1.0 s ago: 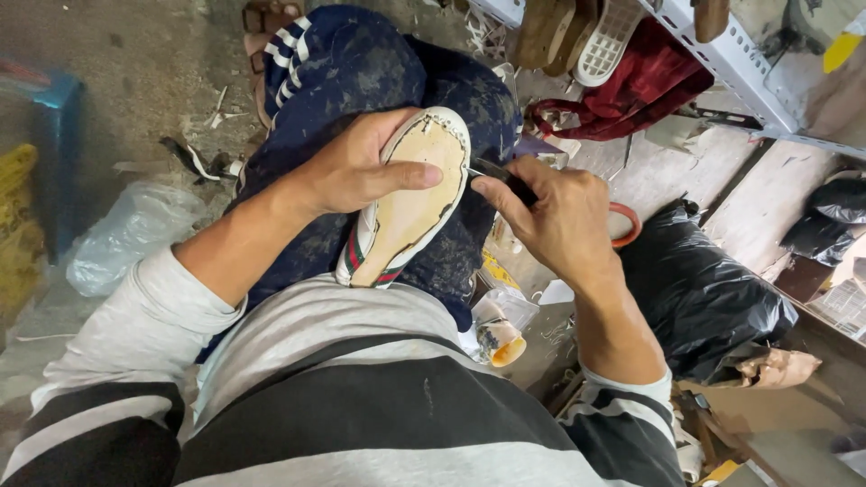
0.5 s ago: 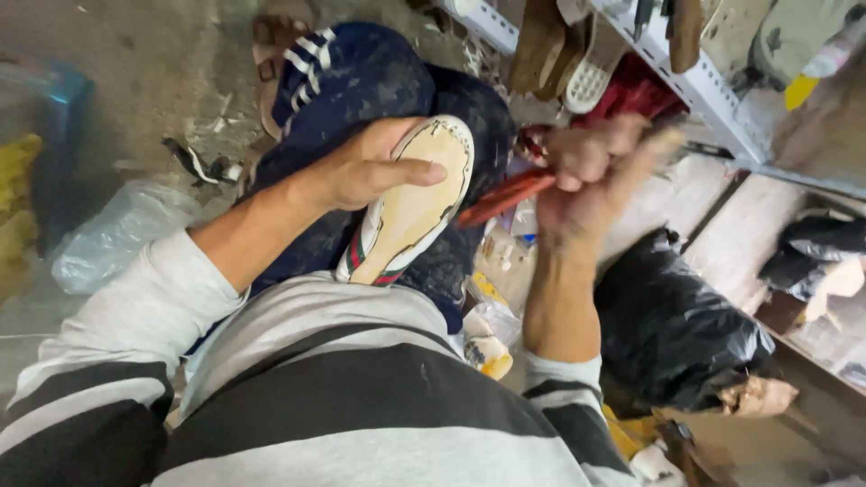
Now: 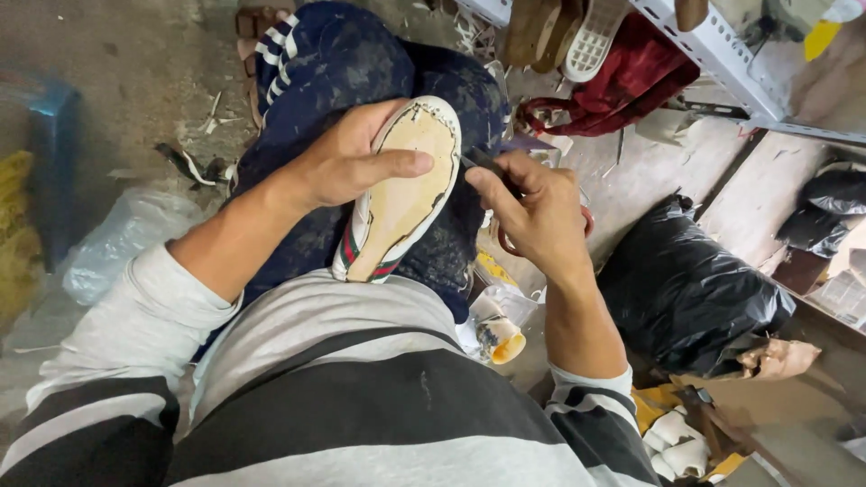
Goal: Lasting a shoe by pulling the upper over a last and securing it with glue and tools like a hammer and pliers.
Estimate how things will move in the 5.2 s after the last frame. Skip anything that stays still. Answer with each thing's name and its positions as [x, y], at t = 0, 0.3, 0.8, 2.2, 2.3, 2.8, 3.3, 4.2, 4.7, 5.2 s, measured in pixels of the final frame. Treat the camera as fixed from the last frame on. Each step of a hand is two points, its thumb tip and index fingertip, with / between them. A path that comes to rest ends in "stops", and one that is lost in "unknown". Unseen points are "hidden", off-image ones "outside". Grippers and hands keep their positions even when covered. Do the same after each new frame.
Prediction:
white shoe on a last with red-green stripe: [402, 189] [401, 184] [407, 184] [405, 182] [401, 180] [395, 191] [476, 170] [538, 223] [575, 247] [581, 250]
red-handled scissors: [525, 195] [535, 193] [545, 186] [531, 173] [483, 165] [502, 207] hidden hidden hidden hidden
black-handled lasting pliers: hidden hidden hidden hidden hidden hidden outside [764, 398] outside outside
left hand: [433, 166]/[444, 132] [432, 163]/[444, 128] [437, 164]/[431, 130] [427, 159]/[428, 122] [423, 154]/[428, 125] [409, 166]/[420, 137] [456, 223]/[451, 115] [545, 285]/[552, 207] [568, 312]/[592, 243] [571, 314]/[602, 250]
right hand: [473, 172]/[486, 187] [472, 173]/[489, 186] [472, 166]/[492, 187] [465, 157]/[480, 177] [514, 115]/[494, 156] [481, 162]/[484, 187] unknown

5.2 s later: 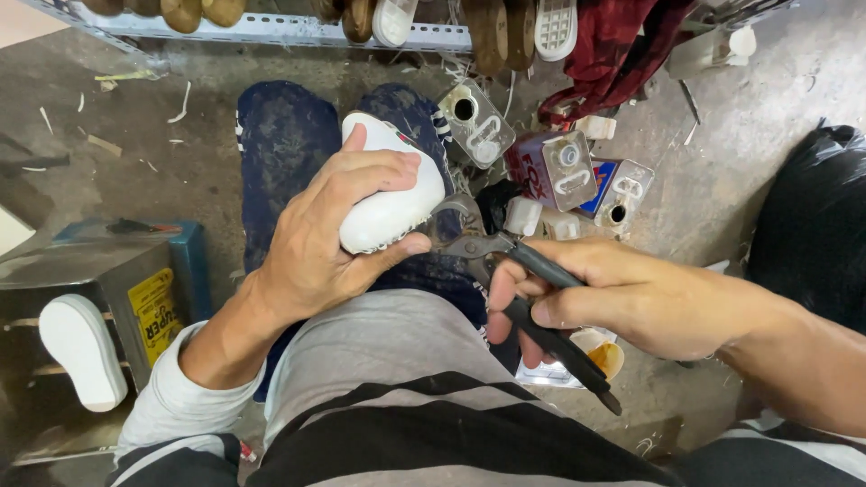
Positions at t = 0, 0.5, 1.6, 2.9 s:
white shoe on a last with red-green stripe: [390, 185] [330, 157] [427, 173] [419, 182]
black-handled lasting pliers: [511, 277] [419, 241] [576, 293] [538, 302]
left hand: [427, 252]/[405, 179] [353, 183]/[330, 112] [461, 232]/[443, 152] [451, 231]/[437, 150]
right hand: [535, 316]/[495, 322] [462, 258]/[450, 254] [546, 311]/[498, 304] [534, 307]/[505, 304]

